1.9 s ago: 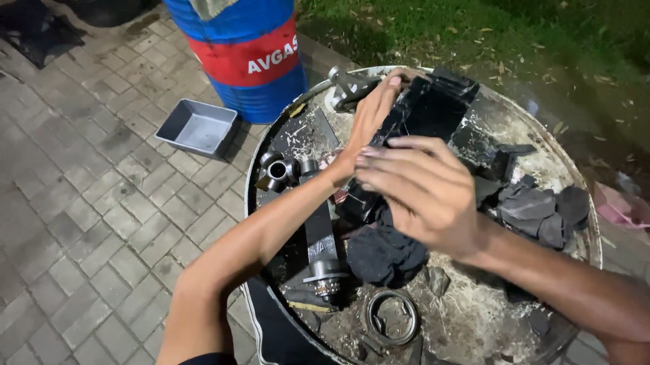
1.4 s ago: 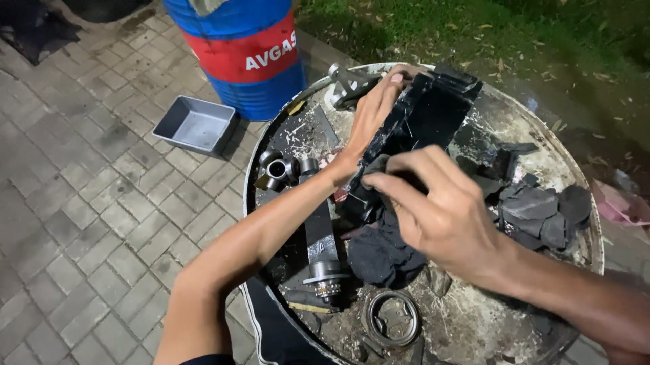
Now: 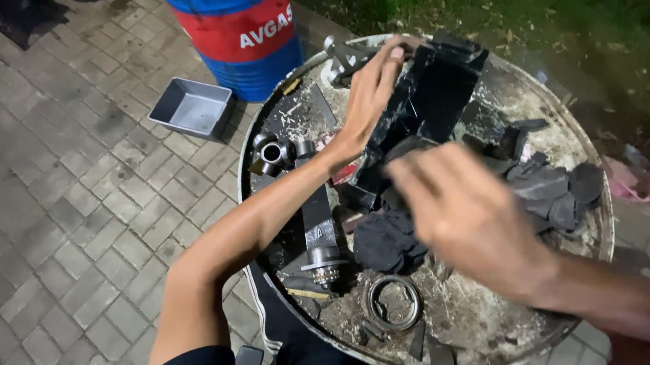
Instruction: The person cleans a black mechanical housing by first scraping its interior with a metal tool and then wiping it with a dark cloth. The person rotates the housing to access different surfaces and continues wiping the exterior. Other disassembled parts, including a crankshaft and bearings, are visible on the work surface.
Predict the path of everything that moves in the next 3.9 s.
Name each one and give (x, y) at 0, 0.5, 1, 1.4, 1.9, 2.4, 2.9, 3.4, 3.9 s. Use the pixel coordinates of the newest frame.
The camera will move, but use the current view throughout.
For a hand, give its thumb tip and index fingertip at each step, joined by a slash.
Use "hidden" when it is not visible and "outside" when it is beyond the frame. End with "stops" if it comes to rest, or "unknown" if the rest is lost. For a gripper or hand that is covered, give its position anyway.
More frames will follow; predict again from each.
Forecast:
black mechanical housing: (416, 117) (419, 115) (415, 116) (414, 120) (411, 119) (407, 117) (404, 117) (412, 109) (399, 122)
dark grey wiping cloth: (404, 154) (404, 170) (407, 181) (448, 176) (437, 178) (438, 176) (435, 185) (423, 148) (443, 152)
left hand: (394, 58)/(403, 35) (398, 57)/(417, 40) (396, 57)/(412, 39) (394, 60)/(409, 40) (404, 54)/(423, 53) (398, 60)/(410, 40) (395, 58)/(409, 38) (404, 75)/(412, 37) (397, 59)/(412, 40)
right hand: (409, 174)/(391, 162) (420, 150)/(407, 139) (413, 148)/(411, 137) (472, 122)/(468, 113) (415, 118)/(418, 108) (419, 121)/(420, 113) (412, 130)/(415, 124) (407, 134)/(403, 134) (458, 65)/(456, 64)

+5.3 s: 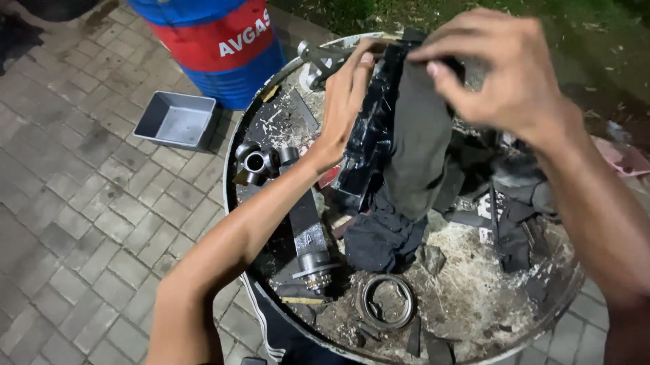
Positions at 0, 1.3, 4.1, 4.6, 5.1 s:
black mechanical housing: (376, 120) (404, 121) hidden (397, 125) (395, 127)
dark grey wiping cloth: (420, 137) (490, 147) (422, 191) (440, 173) (432, 181)
left hand: (365, 60)/(387, 44) (363, 87)/(360, 67) unknown
right hand: (438, 64)/(422, 57) (583, 67)/(568, 63) (392, 206)/(435, 209) (388, 222)/(380, 206) (375, 240)/(347, 205)

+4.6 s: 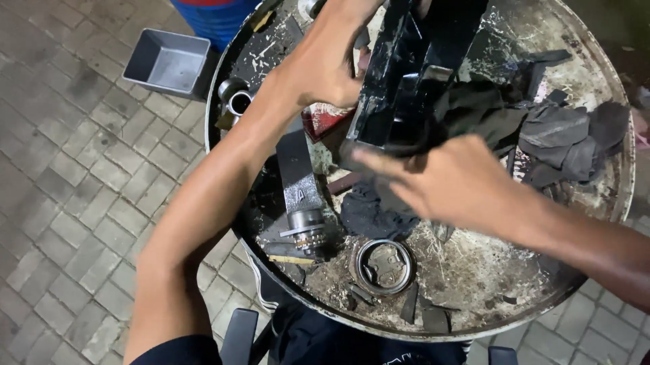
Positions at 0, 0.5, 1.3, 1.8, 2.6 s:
black mechanical housing: (416, 59) (412, 65) (412, 75) (409, 66) (404, 51)
dark grey wiping cloth: (462, 127) (452, 135) (462, 142) (506, 122) (480, 141)
left hand: (353, 61)/outside (361, 66)/outside (356, 57)/(385, 21) (354, 112)/(382, 26) (410, 53)/(378, 34)
right hand: (393, 182)/(385, 164) (377, 202)/(347, 160) (434, 193)/(430, 173) (559, 67)/(544, 69) (491, 64)/(485, 65)

